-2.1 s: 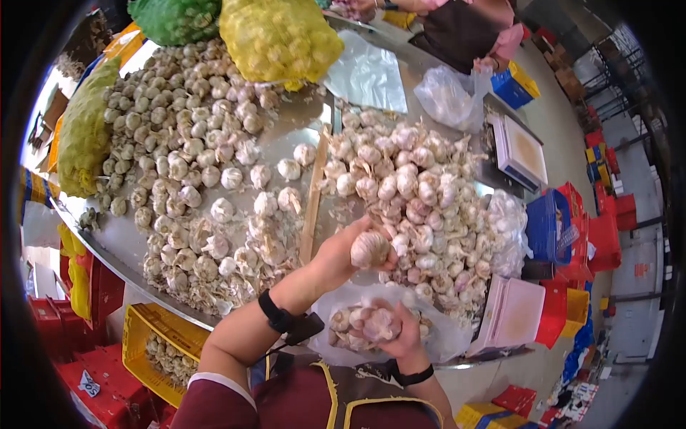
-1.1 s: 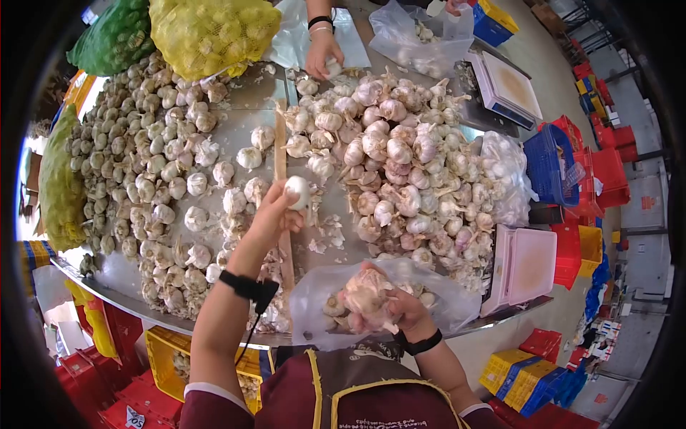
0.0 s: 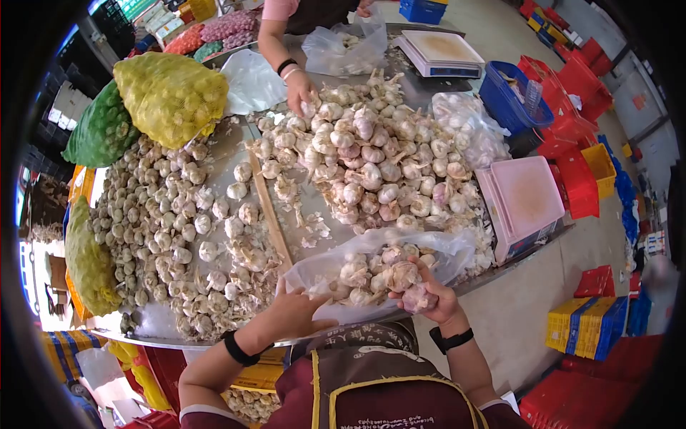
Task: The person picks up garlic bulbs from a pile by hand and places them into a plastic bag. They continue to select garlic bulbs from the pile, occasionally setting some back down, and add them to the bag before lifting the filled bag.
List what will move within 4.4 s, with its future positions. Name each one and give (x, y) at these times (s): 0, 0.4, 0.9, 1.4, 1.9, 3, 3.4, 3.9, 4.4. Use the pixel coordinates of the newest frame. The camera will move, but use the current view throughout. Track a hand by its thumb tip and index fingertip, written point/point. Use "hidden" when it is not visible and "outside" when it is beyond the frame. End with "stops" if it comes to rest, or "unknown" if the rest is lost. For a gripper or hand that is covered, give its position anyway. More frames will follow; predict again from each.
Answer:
translucent plastic bag: (377, 273) (370, 282) (369, 283) (388, 270) (384, 264) (375, 276) (384, 261) (392, 258) (391, 261)
large pinkish garlic bulb: (402, 277) (352, 280) (352, 281) hidden hidden hidden hidden hidden hidden
pale garlic bulb: hidden hidden (332, 219) (352, 192) (389, 260) (388, 256) (366, 257) (387, 250) (391, 255)
white garlic bulb: hidden hidden hidden hidden (350, 190) (417, 275) (396, 279) (415, 275) (420, 279)
pale garlic bulb: hidden hidden hidden hidden hidden hidden (354, 219) (407, 248) (411, 253)
left hand: (337, 324)/(329, 296) (313, 347)/(301, 342) (320, 345)/(317, 336) (362, 224)/(346, 207) (355, 208)/(345, 195) (343, 196)/(333, 186) (346, 207)/(363, 220) (381, 213)/(361, 203) (361, 207)/(373, 204)
right hand: (428, 285)/(411, 257) (367, 290)/(351, 263) (367, 330)/(354, 310) (391, 315)/(385, 296) (397, 242)/(381, 252) (409, 247)/(388, 242) (395, 238)/(363, 246) (420, 237)/(386, 249) (425, 241)/(393, 250)

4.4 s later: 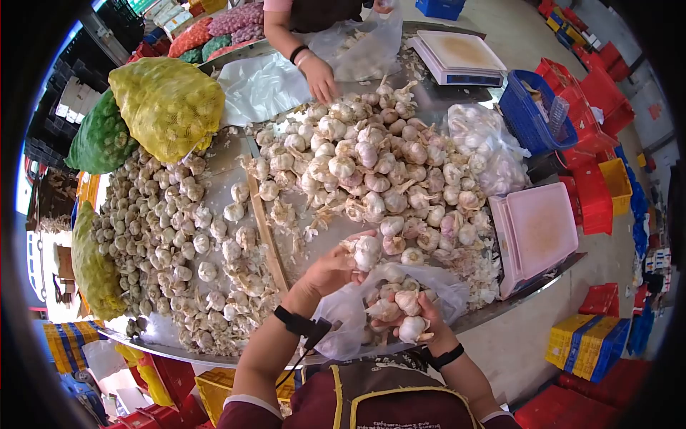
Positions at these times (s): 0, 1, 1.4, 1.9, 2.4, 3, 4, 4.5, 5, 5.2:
translucent plastic bag: (386, 309) (390, 308) (382, 308) (382, 308) (381, 307) (386, 303) (390, 296) stops
pale garlic bulb: (384, 310) (383, 325) hidden hidden hidden hidden hidden hidden hidden hidden
white garlic bulb: (414, 329) (428, 334) (427, 331) (426, 331) (408, 298) hidden hidden hidden hidden hidden
white garlic bulb: (367, 252) (393, 286) (389, 302) (396, 316) hidden hidden hidden hidden hidden hidden
large white garlic bulb: hidden hidden hidden hidden (372, 209) (368, 234) (385, 331) (338, 328) (270, 356) (272, 360)
left hand: (355, 260)/(370, 252) (382, 271)/(402, 274) (408, 316)/(403, 284) (402, 327)/(407, 309) (377, 233)/(360, 209) (367, 245)/(371, 219) (396, 356)/(393, 306) (354, 351)/(341, 309) (300, 366)/(261, 334) (301, 373)/(264, 339)
right hand: (424, 290)/(389, 297) (445, 298)/(412, 301) (447, 296)/(415, 298) (447, 298)/(419, 300) (397, 308)/(413, 284) (408, 305)/(418, 282) (393, 344)/(390, 295) (361, 338)/(347, 290) (289, 354)/(267, 323) (295, 362)/(273, 328)

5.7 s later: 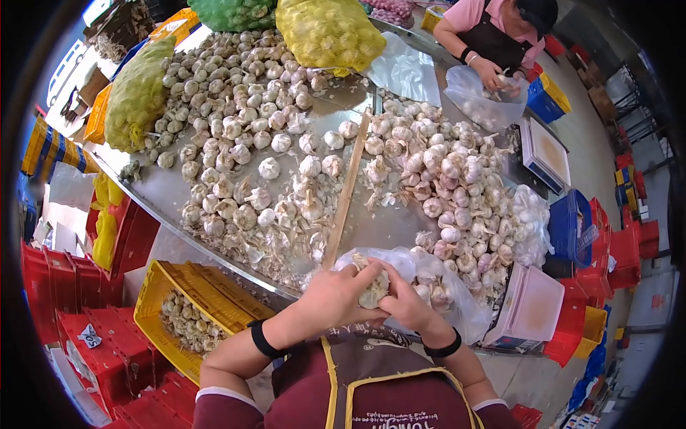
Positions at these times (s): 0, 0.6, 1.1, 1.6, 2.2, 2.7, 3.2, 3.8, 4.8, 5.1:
translucent plastic bag: (420, 290) (420, 290) (420, 290) (420, 290) (420, 290) (420, 290) (420, 290) (420, 290) (399, 292) (397, 291)
large white garlic bulb: (372, 287) (333, 300) (271, 282) (260, 296) (261, 300) (257, 307) (265, 307) (243, 321) (320, 279) (446, 313)
left hand: (383, 316)/(376, 267) (341, 320)/(345, 281) (262, 289)/(287, 272) (277, 287)/(282, 284) (271, 297)/(274, 291) (270, 309)/(271, 293) (277, 313)/(278, 297) (253, 312)/(267, 308) (317, 289)/(331, 275) (441, 329)/(455, 310)
right hand: (380, 303)/(370, 264) (349, 317)/(339, 283) (319, 303)/(303, 267) (273, 279)/(260, 270) (276, 292)/(269, 275) (278, 301)/(271, 294) (288, 303)/(282, 297) (261, 301)/(260, 297) (476, 310)/(498, 299) (479, 313)/(474, 312)

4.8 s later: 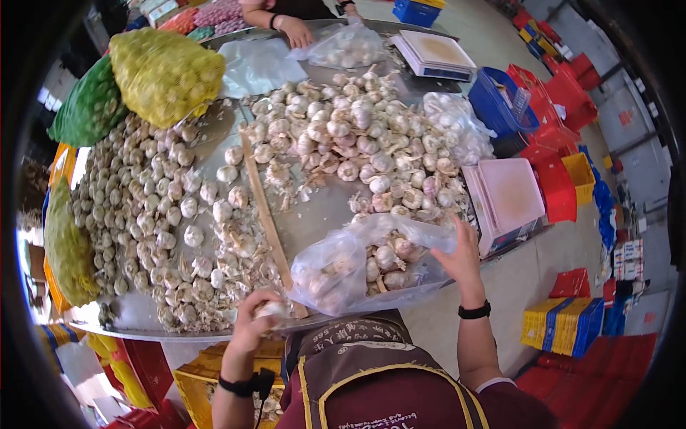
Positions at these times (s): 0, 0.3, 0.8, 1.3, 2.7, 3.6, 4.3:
translucent plastic bag: (370, 263) (382, 256) (432, 241) (447, 233) (443, 227) (438, 227) (456, 224)
large white garlic bulb: (270, 312) (406, 268) hidden hidden hidden hidden hidden
left hand: (276, 321)/(280, 301) (416, 283)/(419, 257) (353, 275)/(343, 252) (392, 184)/(382, 175) (368, 193)/(354, 204) (228, 347)/(198, 339) (396, 205)/(389, 190)
right hand: (443, 241)/(458, 219) (451, 239)/(447, 240) (527, 225)/(514, 232) (518, 266)/(499, 255) (510, 236)/(491, 229) (512, 249)/(491, 242) (513, 249)/(494, 239)

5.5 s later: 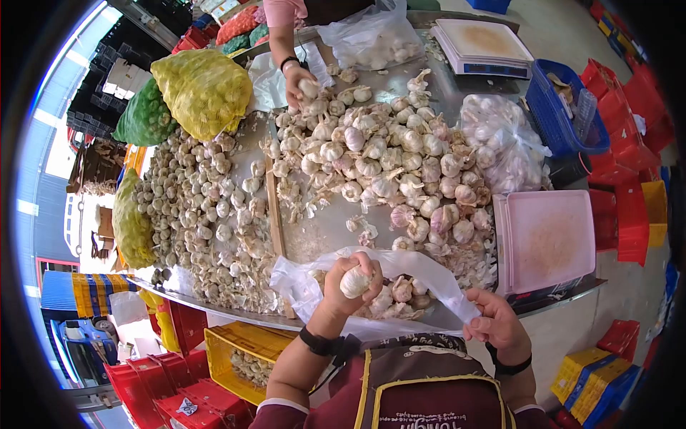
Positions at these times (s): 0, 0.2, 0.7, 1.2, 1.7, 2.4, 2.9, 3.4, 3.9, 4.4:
translucent plastic bag: (375, 292) (377, 290) (378, 292) (392, 295) (397, 289) (394, 285) (382, 288) (361, 295) (358, 297) (353, 295)
cream garlic bulb: (355, 282) (362, 280) (364, 294) hidden hidden hidden hidden hidden hidden hidden
cream garlic bulb: (403, 246) (403, 246) (403, 246) (407, 241) (398, 256) (374, 291) hidden hidden hidden hidden
tan garlic bulb: hidden hidden (406, 216) (406, 216) (407, 214) (398, 260) (370, 280) (343, 285) (344, 287) hidden
left hand: (350, 259)/(363, 272) (354, 269)/(371, 272) (368, 299)/(369, 283) (412, 251)/(399, 238) (406, 226)/(409, 204) (375, 255)/(410, 255) (375, 291)/(385, 277) (344, 268)/(355, 274) (350, 295)/(360, 280) (310, 305)/(305, 279)
right hand: (472, 322)/(458, 300) (473, 320)/(457, 299) (463, 363)/(445, 332) (468, 367)/(449, 341) (470, 351)/(450, 323) (488, 308)/(463, 284) (494, 298)/(463, 269) (475, 313)/(455, 277) (469, 323)/(455, 284) (463, 313)/(464, 309)

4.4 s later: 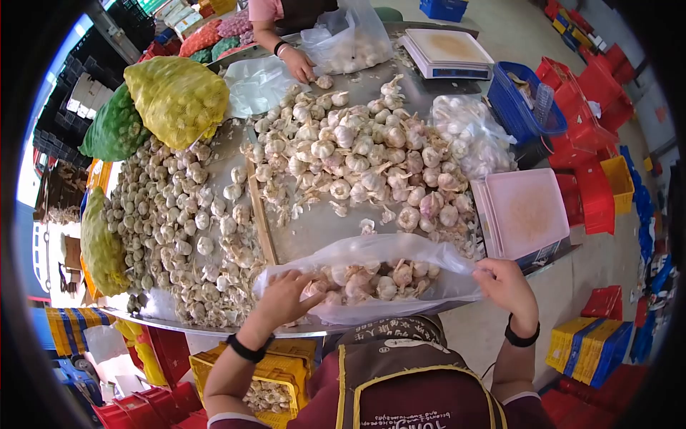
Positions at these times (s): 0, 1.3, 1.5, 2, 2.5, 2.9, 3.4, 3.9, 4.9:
translucent plastic bag: (370, 279) (307, 318) (330, 294) (292, 296) (272, 286) (249, 298) (247, 297) (260, 290) (283, 303)
round white garlic bulb: hidden (391, 315) (391, 315) (381, 322) (370, 329) hidden hidden hidden hidden
left hand: (323, 300)/(312, 275) (191, 358)/(192, 342) (248, 347)/(246, 339) (257, 331)/(247, 325) (244, 319)/(237, 314) (243, 333)/(239, 331) (243, 327)/(241, 324) (242, 320)/(239, 316) (260, 368)/(273, 332)
right hand: (477, 273)/(475, 271) (508, 205)/(476, 185) (469, 246)/(461, 232) (393, 303)/(396, 287) (369, 354)/(357, 323) (312, 262)/(305, 254) (305, 261)/(297, 253) (318, 287)/(305, 283) (312, 280)/(293, 267)

